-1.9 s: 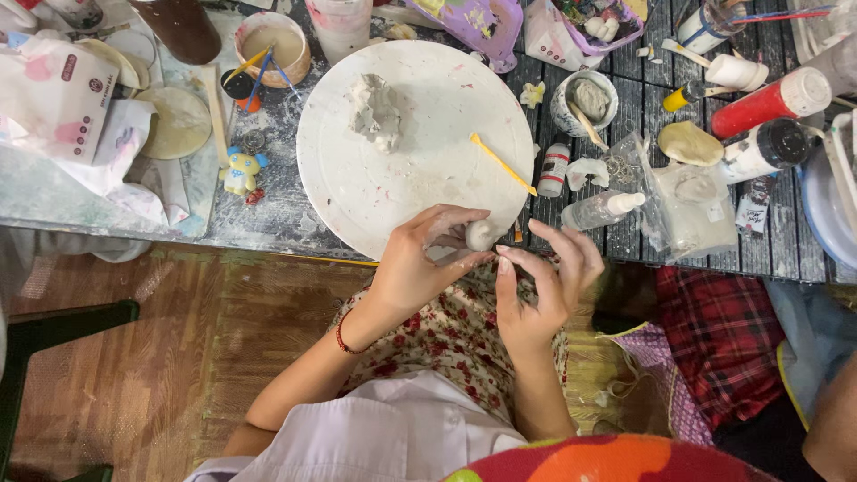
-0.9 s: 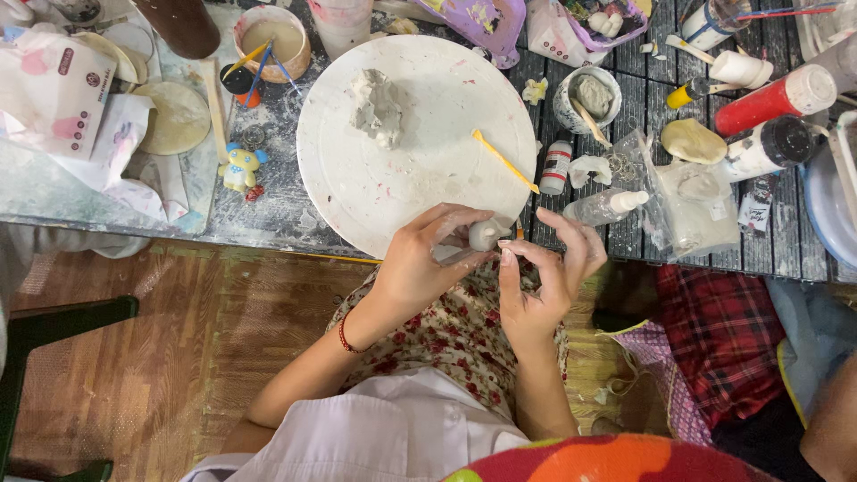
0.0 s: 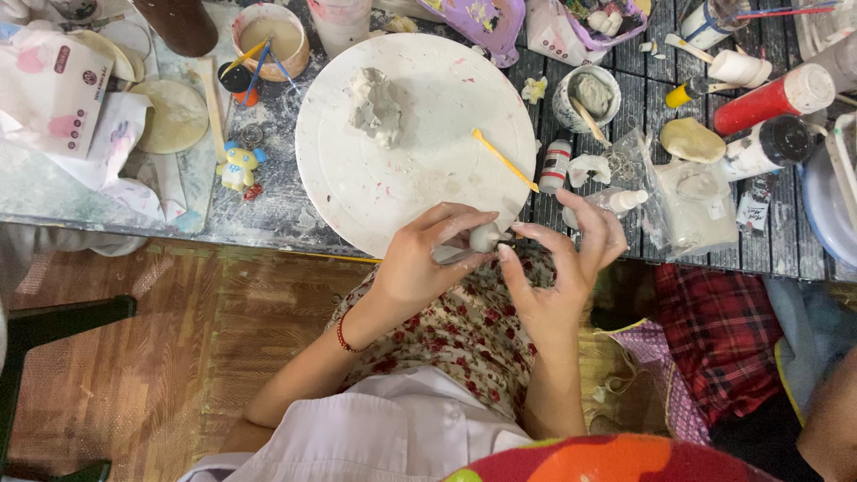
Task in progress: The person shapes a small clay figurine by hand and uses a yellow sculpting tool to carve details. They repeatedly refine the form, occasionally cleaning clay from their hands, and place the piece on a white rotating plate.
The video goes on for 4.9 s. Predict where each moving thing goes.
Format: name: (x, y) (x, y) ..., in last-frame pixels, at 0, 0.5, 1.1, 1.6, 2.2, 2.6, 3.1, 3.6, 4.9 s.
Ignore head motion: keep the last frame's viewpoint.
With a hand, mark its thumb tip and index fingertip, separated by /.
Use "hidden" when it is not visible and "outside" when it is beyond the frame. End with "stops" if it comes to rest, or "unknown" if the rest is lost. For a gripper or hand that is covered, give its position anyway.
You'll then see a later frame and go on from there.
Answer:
small gray clay figurine: (485, 237) (486, 209) (506, 183) (450, 159) (444, 115) (452, 138) (623, 83) (831, 176) (685, 265)
yellow sculpting tool: (505, 159) (505, 159) (505, 159) (505, 159) (505, 159) (486, 107) (780, 102) (810, 280) (622, 340)
left hand: (479, 260)/(491, 215) (476, 232)/(492, 185) (500, 218)/(506, 158) (449, 195)/(453, 136) (441, 153)/(440, 81) (452, 175)/(449, 100) (619, 127)/(640, 27) (821, 216)/(846, 105) (660, 278)/(697, 229)
right hand: (503, 248)/(519, 235) (495, 208)/(511, 191) (513, 202)/(534, 166) (458, 164)/(468, 125) (480, 69)/(490, 42) (497, 122)/(505, 110) (776, 125)/(776, 119) (761, 268)/(782, 258) outside

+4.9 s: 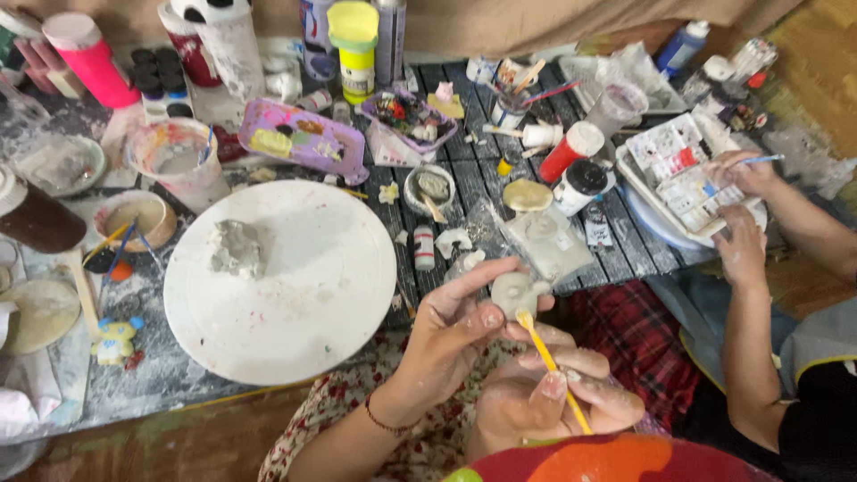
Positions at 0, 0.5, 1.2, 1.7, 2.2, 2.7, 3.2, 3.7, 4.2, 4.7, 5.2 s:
small gray clay figurine: (514, 293) (522, 301) (534, 314) (545, 322) (544, 316) (545, 313) (540, 314) (537, 317) (534, 316) (531, 315) (522, 317)
yellow sculpting tool: (556, 374) (553, 372) (567, 390) (583, 400) (578, 395) (580, 395) (573, 393) (575, 399) (565, 398) (562, 396) (627, 356)
left hand: (494, 311)/(517, 262) (504, 321)/(521, 269) (513, 332)/(533, 285) (529, 341)/(542, 296) (525, 338)/(537, 291) (530, 336)/(539, 288) (523, 337)/(534, 289) (522, 342)/(530, 295) (527, 341)/(520, 303) (525, 342)/(519, 301) (506, 307)/(527, 285)
right hand: (696, 210)/(709, 182) (702, 217)/(716, 190) (702, 214)/(717, 188) (699, 219)/(715, 195) (703, 221)/(721, 197) (701, 222)/(721, 200) (702, 225)/(720, 204) (698, 224)/(717, 202) (702, 224)/(721, 207) (740, 198)/(765, 194) (632, 360)/(633, 356)

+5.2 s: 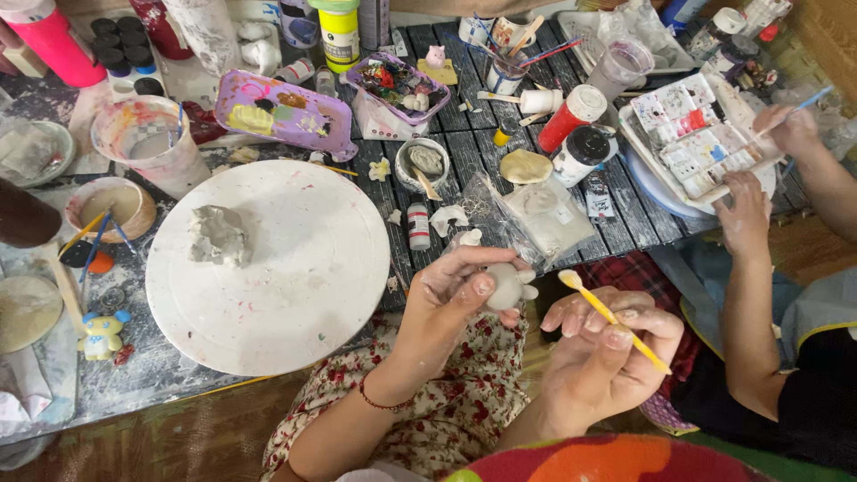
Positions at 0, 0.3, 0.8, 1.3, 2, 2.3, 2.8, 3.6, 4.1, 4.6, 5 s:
yellow sculpting tool: (615, 323) (625, 334) (626, 336) (617, 331) (612, 327) (610, 328) (609, 328) (615, 336) (618, 338) (628, 348) (600, 343)
left hand: (488, 275)/(511, 251) (493, 278)/(516, 264) (505, 315)/(520, 262) (506, 319)/(519, 266) (505, 321)/(516, 269) (503, 323)/(514, 270) (507, 332)/(518, 282) (507, 329)/(519, 285) (508, 327)/(522, 285) (496, 294)/(514, 257) (493, 295)/(515, 269)
right hand: (620, 327)/(623, 322) (628, 338)/(625, 329) (627, 342)/(626, 330) (617, 335)/(617, 327) (616, 330)/(615, 323) (614, 332)/(612, 325) (617, 332)/(612, 326) (616, 335)/(618, 332) (620, 335)/(622, 331) (638, 351)/(634, 342) (601, 345)/(607, 338)

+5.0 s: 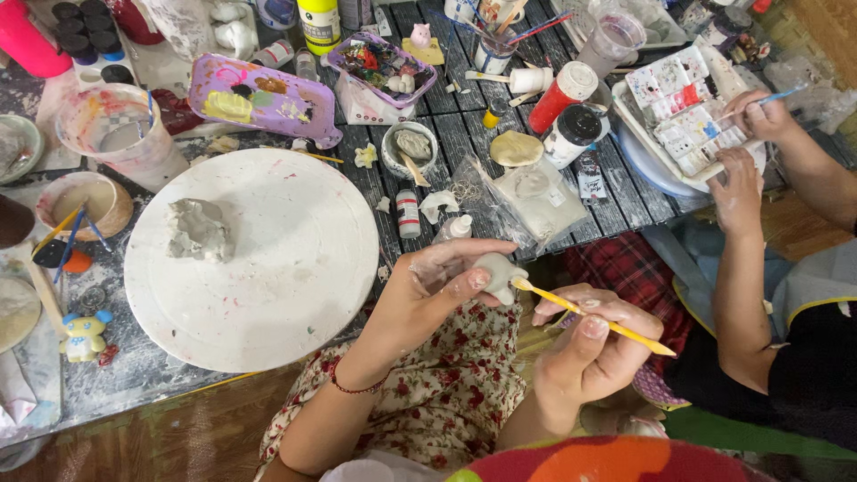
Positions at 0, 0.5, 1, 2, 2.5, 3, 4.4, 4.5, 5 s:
yellow sculpting tool: (595, 319) (595, 321) (600, 327) (603, 321) (600, 322) (595, 322) (601, 292) (601, 293) (602, 301)
left hand: (485, 274)/(508, 246) (487, 280)/(505, 252) (483, 277)/(503, 256) (482, 275)/(500, 258) (482, 269)/(502, 264) (485, 268)/(505, 265) (469, 245)/(537, 273) (465, 246)/(537, 273) (471, 251)/(541, 277)
right hand: (596, 320)/(601, 313) (593, 322)/(602, 314) (600, 329)/(615, 319) (605, 319)/(610, 312) (601, 321)/(612, 312) (593, 320)/(605, 309) (609, 300)/(615, 296) (607, 297)/(615, 296) (608, 302)/(622, 303)

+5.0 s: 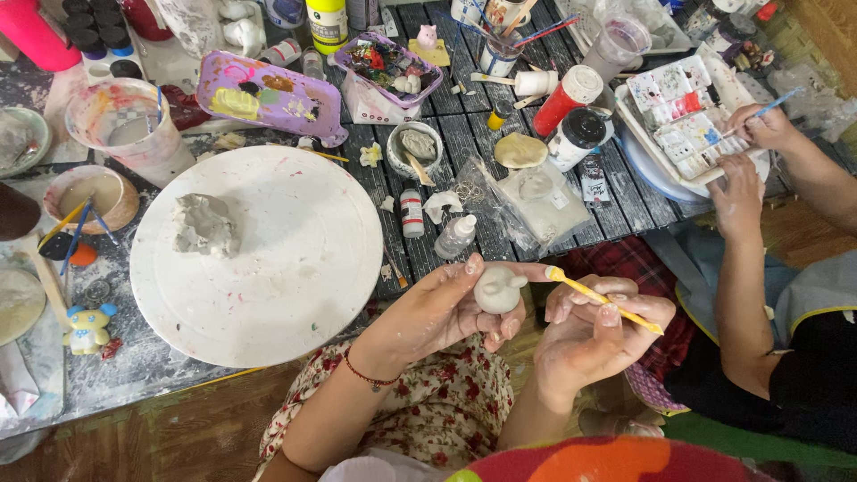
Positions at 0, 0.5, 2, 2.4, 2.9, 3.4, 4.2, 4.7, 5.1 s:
small gray clay figurine: (497, 289) (496, 287) (495, 283) (489, 279) (494, 280) (499, 282) (490, 274) (405, 235) (271, 264)
yellow sculpting tool: (605, 303) (606, 306) (594, 286) (591, 288) (578, 305) (601, 296) (589, 312) (429, 258) (292, 265)
left hand: (476, 250)/(545, 277) (472, 251)/(543, 273) (473, 251)/(537, 262) (469, 248)/(530, 253) (478, 258)/(525, 246) (491, 265)/(527, 256) (475, 237)/(527, 263) (374, 222)/(425, 201) (293, 287)/(278, 233)
right hand: (611, 303)/(625, 305) (611, 306)/(625, 310) (606, 291)/(606, 289) (604, 292)/(597, 298) (576, 306)/(603, 311) (590, 290)/(618, 298) (602, 320)/(620, 309) (424, 253)/(431, 240) (326, 294)/(317, 260)

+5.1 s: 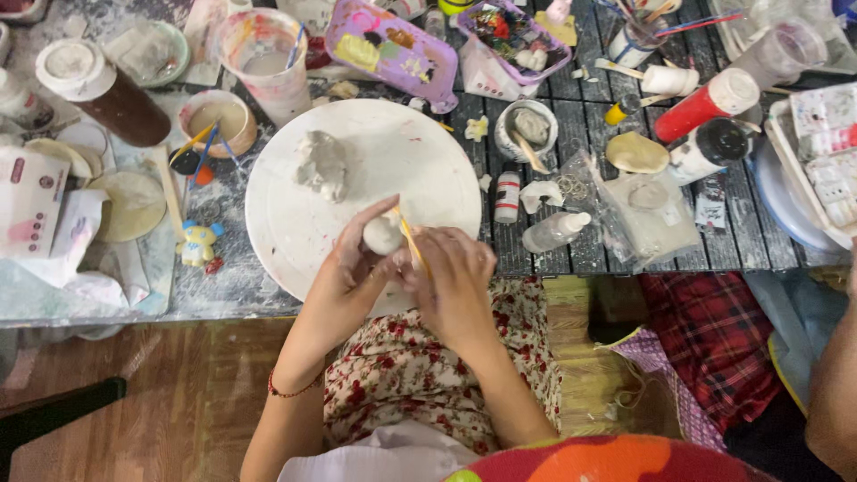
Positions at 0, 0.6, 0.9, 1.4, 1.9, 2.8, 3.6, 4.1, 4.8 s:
small gray clay figurine: (383, 234) (367, 229) (364, 230) (355, 249) stops
yellow sculpting tool: (411, 242) (359, 234) stops
tiny pinch of gray clay: hidden hidden hidden hidden hidden (282, 137) (405, 240) (501, 256) (458, 306)
left hand: (401, 262)/(394, 204) (381, 255)/(345, 184) (368, 255)/(338, 213) (278, 243)/(243, 184) (289, 148)/(282, 146) (282, 149)/(277, 144) (397, 242)/(414, 241) (455, 267)/(478, 240) (411, 232)/(488, 209)
right hand: (418, 272)/(420, 238) (433, 233)/(437, 201) (361, 262)/(385, 213) (343, 266)/(362, 242) (345, 305)/(363, 218) (368, 258)/(378, 203) (396, 242)/(408, 227) (509, 252)/(508, 250) (453, 311)/(468, 304)

